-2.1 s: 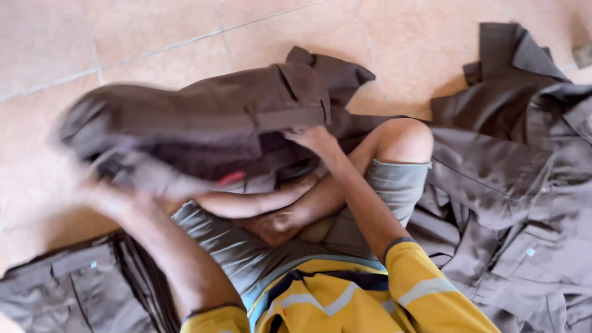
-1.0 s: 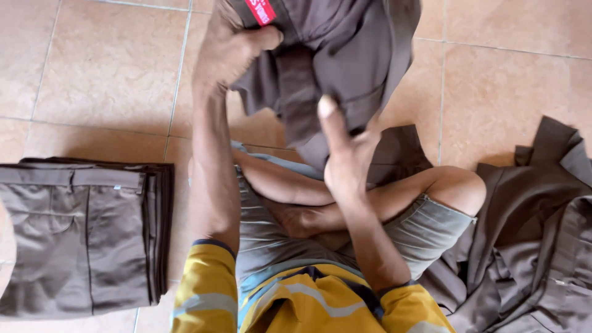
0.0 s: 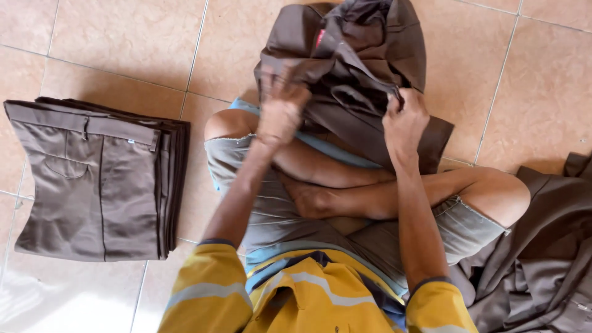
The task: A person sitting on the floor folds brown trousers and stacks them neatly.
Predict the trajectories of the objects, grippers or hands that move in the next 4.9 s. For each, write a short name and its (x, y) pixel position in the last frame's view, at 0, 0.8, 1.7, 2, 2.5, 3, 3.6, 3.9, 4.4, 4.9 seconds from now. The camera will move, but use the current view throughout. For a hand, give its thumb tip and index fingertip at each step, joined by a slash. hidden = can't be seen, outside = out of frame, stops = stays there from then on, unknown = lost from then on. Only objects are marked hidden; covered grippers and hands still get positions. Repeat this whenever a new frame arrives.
brown trousers with red label: (352, 74) (321, 78) (347, 83) (356, 78) (324, 92) (321, 84) (328, 91) (331, 87) (331, 76) (321, 69)
left hand: (303, 95)/(304, 102) (298, 98)/(292, 71) (369, 132)/(347, 89) (383, 133)/(385, 93) (260, 82)/(258, 79) (249, 57)/(245, 52) (326, 96)/(318, 102) (324, 81)/(323, 76) (353, 72)/(356, 58) (368, 78)/(380, 66)
right hand: (394, 97)/(397, 94) (386, 114)/(388, 131) (383, 107)/(387, 92) (383, 117)/(378, 107) (374, 141)/(378, 131) (350, 137)/(360, 149) (368, 138)/(389, 148) (376, 120)/(381, 118) (381, 115)/(374, 68) (389, 99)/(388, 93)

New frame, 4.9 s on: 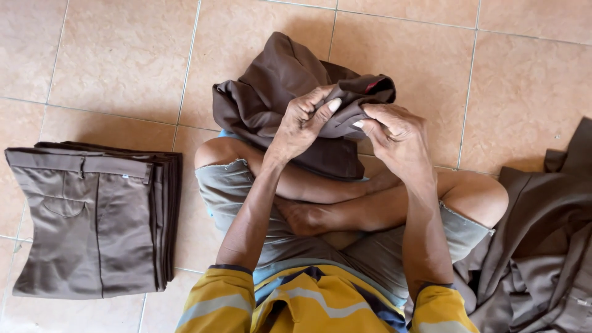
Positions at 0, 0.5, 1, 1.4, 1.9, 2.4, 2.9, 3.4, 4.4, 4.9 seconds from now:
brown trousers with red label: (296, 97) (284, 87) (287, 90) (302, 101) (310, 100) (310, 94) (308, 92) (315, 96) (303, 94) (316, 101)
left hand: (339, 102)/(348, 91) (226, 63)/(223, 65) (181, 82)/(178, 83) (175, 106)/(178, 110) (170, 108)/(174, 114) (173, 106)/(164, 114) (182, 102)/(177, 106) (187, 104)/(182, 106) stops
right hand: (361, 118)/(360, 113) (300, 143)/(315, 116) (444, 113)/(448, 97) (360, 144)/(370, 127) (383, 146)/(383, 141) (379, 120)/(390, 118) (410, 97)/(408, 88) (448, 120)/(443, 105) (380, 94)/(380, 93) (357, 124)/(364, 118)

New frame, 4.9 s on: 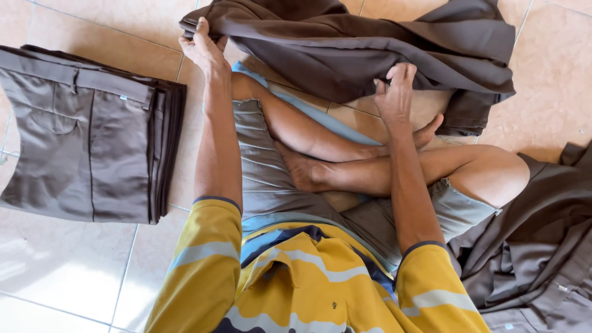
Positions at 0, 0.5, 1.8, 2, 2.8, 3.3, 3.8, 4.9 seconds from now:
left hand: (200, 21)/(196, 31) (194, 20)/(188, 32) (186, 31)/(186, 45) (184, 33)/(180, 45) (186, 27)/(183, 48) (184, 29)/(186, 46) (191, 28)/(191, 44) (185, 38)/(179, 50)
right hand: (380, 83)/(390, 77) (381, 92)/(375, 82) (396, 116)/(393, 115) (392, 110)/(393, 108) (366, 111)/(380, 85) (368, 98)/(370, 93) (371, 99)/(371, 85) (385, 110)/(382, 95)

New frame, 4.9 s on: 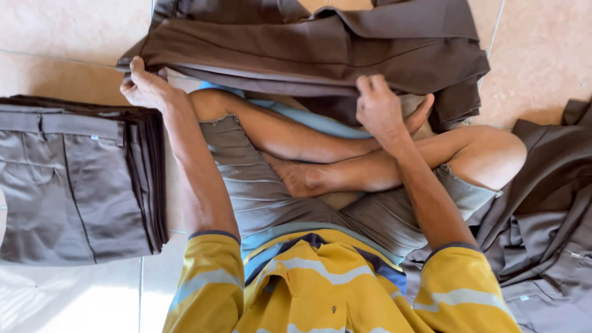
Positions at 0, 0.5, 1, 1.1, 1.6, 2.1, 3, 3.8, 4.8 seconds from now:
brown trousers with red label: (310, 54) (322, 40) (311, 8) (308, 19) (303, 30) (294, 13) (306, 36) (275, 41) (273, 48)
left hand: (140, 59)/(138, 73) (337, 72)/(344, 41) outside outside outside outside (287, 19)/(243, 30) outside/(134, 18) (163, 63)/(131, 54)
right hand: (367, 101)/(361, 86) (384, 63)/(377, 44) (424, 8)/outside (425, 4)/outside (349, 88)/(368, 67) (483, 29)/(484, 26) (316, 41)/outside (381, 97)/(368, 75) (328, 66)/(297, 30)

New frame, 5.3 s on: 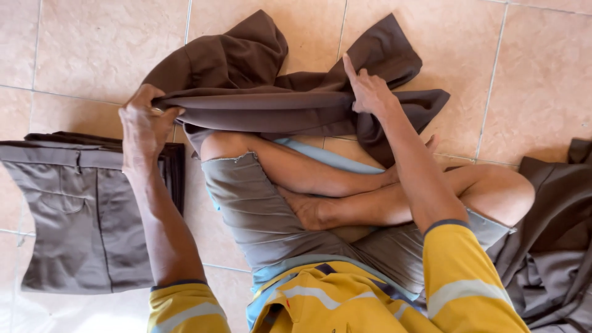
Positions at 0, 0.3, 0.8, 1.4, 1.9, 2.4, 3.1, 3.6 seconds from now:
brown trousers with red label: (278, 97) (281, 99) (262, 19) (290, 74) (281, 70) (274, 76) (263, 75) (263, 71)
left hand: (179, 111)/(165, 100) (187, 126)/(184, 110) (146, 40)/outside (262, 104)/(260, 84) (314, 125)/(298, 75) (286, 81)/(248, 83) (261, 72)/(231, 83) (260, 70)/(235, 83)
right hand: (358, 108)/(344, 57) (356, 101)/(352, 78) (505, 40)/outside (394, 122)/(420, 88) (327, 96)/(321, 77) (408, 116)/(408, 84) (417, 63)/(449, 48) (402, 81)/(417, 74)

